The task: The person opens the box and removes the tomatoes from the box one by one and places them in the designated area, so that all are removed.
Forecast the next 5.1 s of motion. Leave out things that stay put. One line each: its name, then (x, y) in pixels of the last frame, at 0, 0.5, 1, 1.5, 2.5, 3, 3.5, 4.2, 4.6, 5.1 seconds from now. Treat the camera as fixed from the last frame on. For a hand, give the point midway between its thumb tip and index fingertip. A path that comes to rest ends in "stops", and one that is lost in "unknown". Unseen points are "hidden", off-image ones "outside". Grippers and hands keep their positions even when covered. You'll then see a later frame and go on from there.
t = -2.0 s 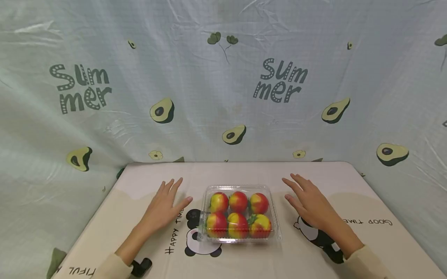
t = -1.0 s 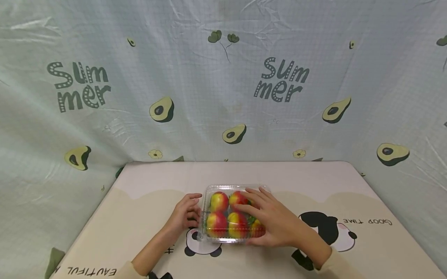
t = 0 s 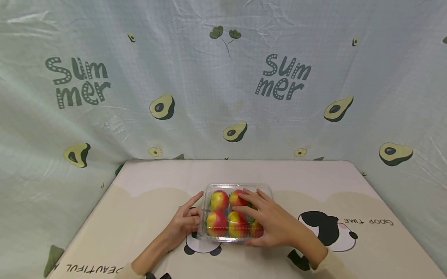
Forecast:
right hand: (236, 226) (235, 226) (235, 228) (234, 233) (230, 236) stops

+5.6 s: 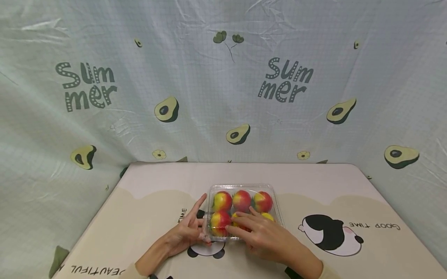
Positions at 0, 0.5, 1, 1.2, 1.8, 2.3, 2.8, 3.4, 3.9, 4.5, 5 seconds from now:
right hand: (231, 237) (231, 238) (229, 238) (229, 238) (230, 236) (241, 228) (251, 225) (252, 223) (252, 222) (252, 225) (255, 223)

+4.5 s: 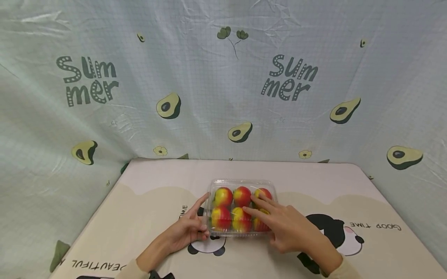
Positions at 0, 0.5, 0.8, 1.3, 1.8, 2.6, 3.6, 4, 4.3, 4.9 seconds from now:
right hand: (253, 223) (256, 221) (256, 220) (255, 220) (256, 220) (259, 216) (258, 206) (260, 197) (261, 186) (266, 166)

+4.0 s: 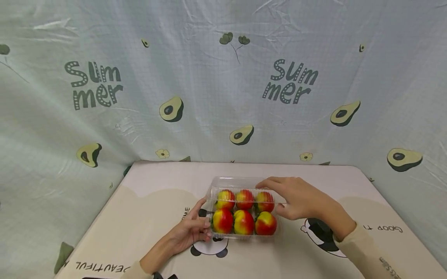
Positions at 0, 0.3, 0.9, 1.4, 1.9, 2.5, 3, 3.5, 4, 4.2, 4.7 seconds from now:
clear plastic clamshell box: (244, 208) (244, 207) (245, 205) (244, 203) (245, 200) (245, 198) stops
right hand: (262, 198) (263, 187) (268, 167) (269, 160) (269, 154) (270, 151) (271, 150) (269, 151) (268, 157) (268, 159) (267, 165)

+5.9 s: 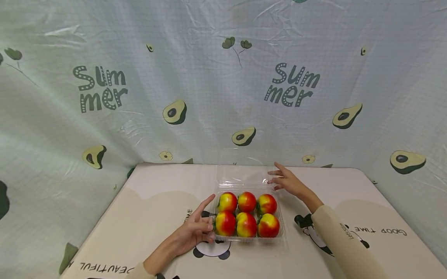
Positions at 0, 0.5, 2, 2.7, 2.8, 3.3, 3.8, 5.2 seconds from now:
right hand: (270, 170) (269, 172) (267, 176) (267, 176) (267, 175) (270, 175) (269, 176) (260, 197)

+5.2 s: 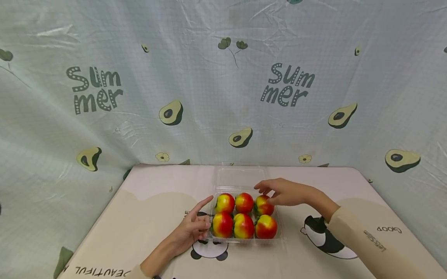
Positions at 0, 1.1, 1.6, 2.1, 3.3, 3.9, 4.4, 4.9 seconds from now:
red and yellow tomato: (265, 205) (264, 205) (263, 204) (264, 203) (266, 196) (268, 197) (269, 195) (272, 194)
right hand: (257, 197) (257, 205) (257, 207) (257, 206) (262, 196) (264, 197) (266, 194) (269, 193)

